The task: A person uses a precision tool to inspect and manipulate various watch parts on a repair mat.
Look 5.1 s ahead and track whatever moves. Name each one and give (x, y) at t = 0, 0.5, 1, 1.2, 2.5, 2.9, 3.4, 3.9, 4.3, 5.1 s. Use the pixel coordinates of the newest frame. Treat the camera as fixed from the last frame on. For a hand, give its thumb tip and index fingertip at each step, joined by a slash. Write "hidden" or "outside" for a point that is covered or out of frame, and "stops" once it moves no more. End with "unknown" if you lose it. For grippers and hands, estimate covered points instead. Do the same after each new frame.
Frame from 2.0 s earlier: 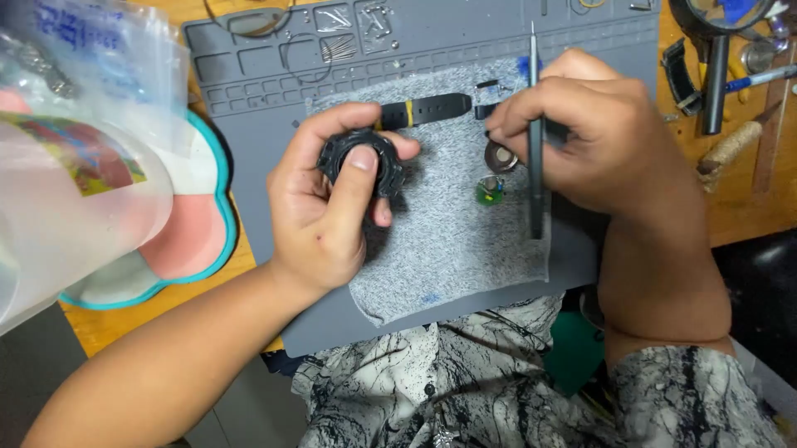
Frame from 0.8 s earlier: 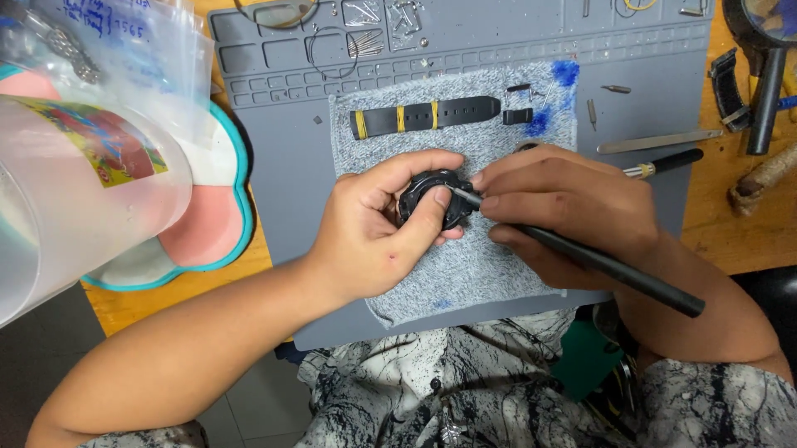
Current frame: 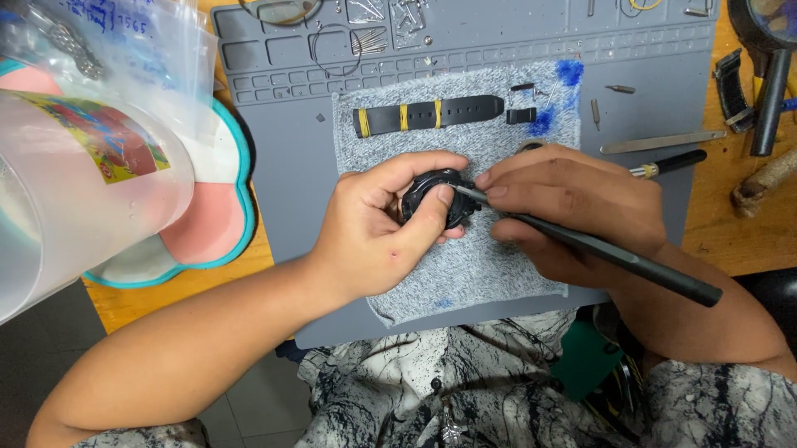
black round watch case: (440, 199) (432, 198) (439, 204) (449, 216) (456, 232) (454, 234) (452, 230) (449, 222) (454, 214) (444, 203)
dark precision screwdriver: (584, 243) (562, 260) (608, 220) (566, 184) (545, 221) (530, 238) (519, 228) (570, 173) (561, 160) (584, 255)
left hand: (450, 193)/(464, 169) (441, 190)/(454, 165) (449, 198)/(463, 167) (461, 212)/(441, 118) (464, 234)/(461, 146) (463, 237)/(463, 156) (459, 233)/(466, 160) (460, 223)/(469, 200) (459, 211)/(461, 189) (450, 197)/(444, 181)
right hand: (498, 234)/(489, 201) (485, 244)/(482, 209) (565, 197)/(539, 166) (493, 196)/(497, 151) (488, 213)/(488, 216) (495, 221)/(489, 221) (497, 202)/(490, 214) (559, 170)/(546, 164) (556, 161)/(544, 158) (516, 240)/(510, 218)

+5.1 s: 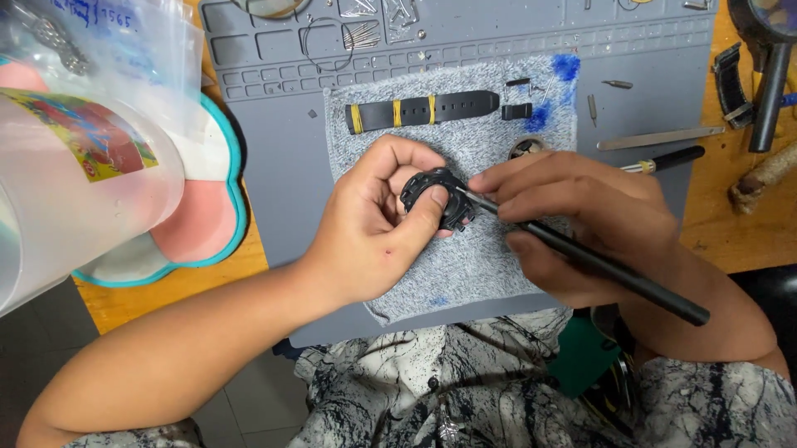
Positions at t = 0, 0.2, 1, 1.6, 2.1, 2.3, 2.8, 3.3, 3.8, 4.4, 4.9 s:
black round watch case: (437, 199) (441, 202) (440, 206) (440, 208) (440, 209) (438, 209) (436, 212) (438, 221) (439, 229) (443, 232) (445, 234)
dark precision screwdriver: (578, 251) (562, 257) (556, 259) (558, 261) (553, 267) (550, 272) (546, 281) (593, 212) (554, 203) (562, 198) (545, 207)
left hand: (443, 193)/(437, 176) (445, 200)/(462, 169) (447, 201)/(462, 172) (448, 204)/(464, 169) (447, 203)/(464, 175) (447, 203)/(462, 174) (445, 206)/(461, 181) (446, 213)/(449, 170) (455, 225)/(452, 208) (463, 228)/(469, 215) (468, 233)/(482, 217)
right hand: (509, 236)/(503, 214) (495, 240)/(488, 226) (493, 246)/(482, 232) (495, 247)/(483, 237) (490, 247)/(479, 232) (485, 247)/(481, 233) (482, 263)/(474, 239) (542, 208)/(516, 168) (481, 222)/(478, 178) (486, 222)/(490, 192) (487, 228)/(489, 197)

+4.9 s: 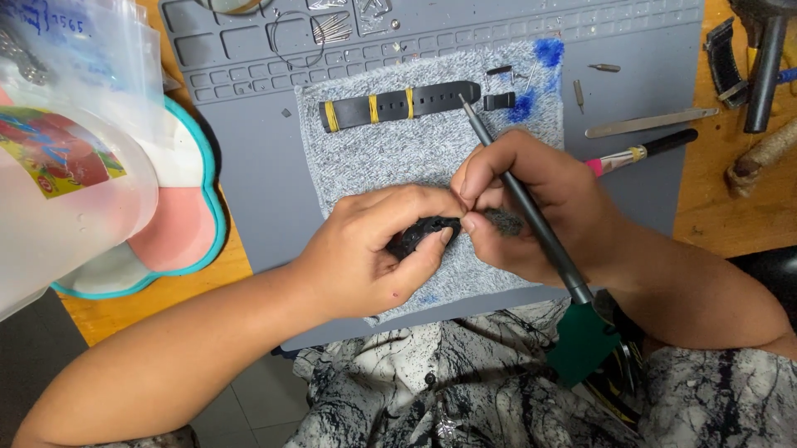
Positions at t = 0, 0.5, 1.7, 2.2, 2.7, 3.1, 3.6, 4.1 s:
black round watch case: (423, 234) (435, 236) (433, 187) (435, 173) (438, 179) (435, 180) (436, 185) (437, 188)
dark precision screwdriver: (526, 202) (537, 199) (623, 125) (626, 239) (563, 222) (556, 216) (558, 201) (565, 190)
left hand: (447, 232)/(461, 214) (448, 234)/(472, 218) (416, 201)/(437, 143) (422, 203)/(436, 118) (422, 209)/(438, 120) (410, 207)/(433, 127) (413, 210)/(439, 136) (410, 211)/(442, 134)
right hand: (466, 226)/(467, 193) (479, 234)/(484, 208) (550, 125)/(551, 96) (571, 233)/(511, 179) (487, 231)/(476, 189) (484, 226)/(464, 188) (495, 217)/(470, 200) (512, 213)/(478, 211)

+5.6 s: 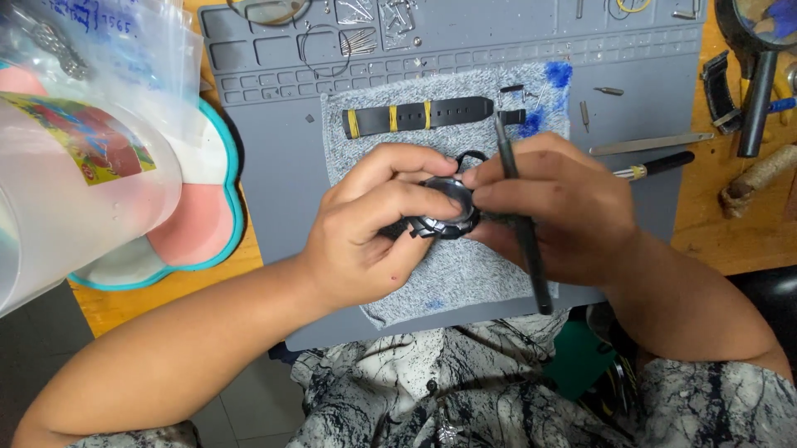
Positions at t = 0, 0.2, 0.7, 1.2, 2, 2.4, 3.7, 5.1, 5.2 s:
black round watch case: (443, 208) (453, 213) (373, 130) (333, 113) (398, 156) (410, 160) (423, 171) (441, 187) (438, 190)
dark precision screwdriver: (522, 209) (528, 207) (633, 165) (492, 179) (544, 163) (551, 148) (559, 172) (638, 255) (608, 254)
black inner watch ring: (471, 165) (471, 165) (471, 165) (471, 168) (517, 161) (525, 157) stops
left hand: (438, 213)/(454, 208) (458, 249)/(459, 173) (369, 149)/(353, 92) (327, 133)/(306, 80) (394, 165)/(389, 123) (407, 170)/(401, 132) (420, 179)/(422, 143) (423, 186)/(458, 144) (419, 185)/(461, 148)
right hand: (472, 238)/(481, 200) (501, 229)/(486, 214) (603, 155)/(578, 121) (497, 181)/(474, 195) (501, 184)/(526, 173) (506, 178)/(532, 153) (575, 177)/(547, 188) (550, 250)/(534, 207) (538, 261)/(521, 208)

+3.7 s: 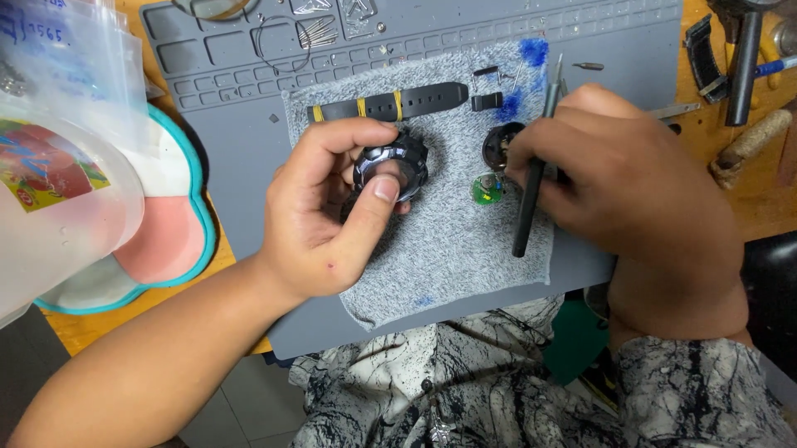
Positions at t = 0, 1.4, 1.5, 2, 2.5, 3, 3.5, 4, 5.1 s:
black round watch case: (390, 169) (412, 184) (409, 188) (409, 192) (411, 191) (409, 199) (408, 195) (408, 196) (415, 207)
dark precision screwdriver: (538, 158) (619, 248) (588, 248) (579, 264) (606, 244) (593, 154) (599, 240) (605, 195) (600, 192)
small black strap connector: hidden (439, 164) (434, 167) (436, 177) (441, 180) (442, 191) (440, 182) hidden (444, 209)
left hand: (387, 179)/(386, 140) (391, 185)/(428, 137) (387, 185)/(430, 141) (407, 209)/(436, 156) (419, 209)/(430, 153) (419, 223)/(431, 164) (419, 218)/(426, 159) (422, 220)/(430, 163) (430, 228)/(439, 173)
right hand: (556, 162)/(527, 176) (527, 247)/(508, 201) (515, 260)/(495, 204) (512, 272)/(487, 217) (508, 261)/(497, 198) (551, 176)/(504, 163) (518, 251)/(504, 201) (541, 213)/(508, 180) (544, 204)/(508, 178)

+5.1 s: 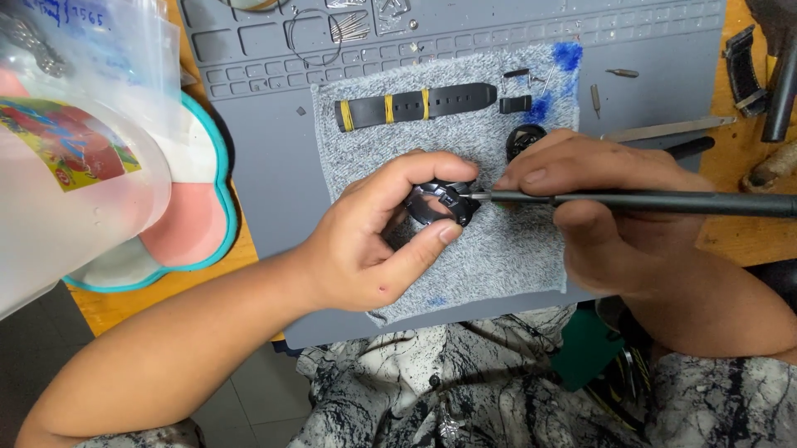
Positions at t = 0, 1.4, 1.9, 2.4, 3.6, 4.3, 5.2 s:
black round watch case: (438, 205) (453, 203) (442, 195) (434, 193) (450, 191) (435, 194) (423, 189)
dark precision screwdriver: (633, 200) (523, 203) (655, 110) (527, 108) (564, 212) (630, 254) (636, 255)
small black strap connector: (468, 209) hidden (510, 107) (495, 117) hidden hidden hidden
left hand: (452, 227)/(465, 172) (471, 214)/(468, 166) (468, 209)/(459, 164) (450, 198)/(451, 159) (450, 215)/(429, 147) (442, 215)/(460, 170) (416, 185)/(458, 139)
right hand: (572, 210)/(535, 181) (475, 205)/(484, 191) (598, 90)/(615, 92) (487, 109)/(509, 119) (489, 223)/(516, 198) (523, 241)/(530, 213) (544, 265)/(551, 214)

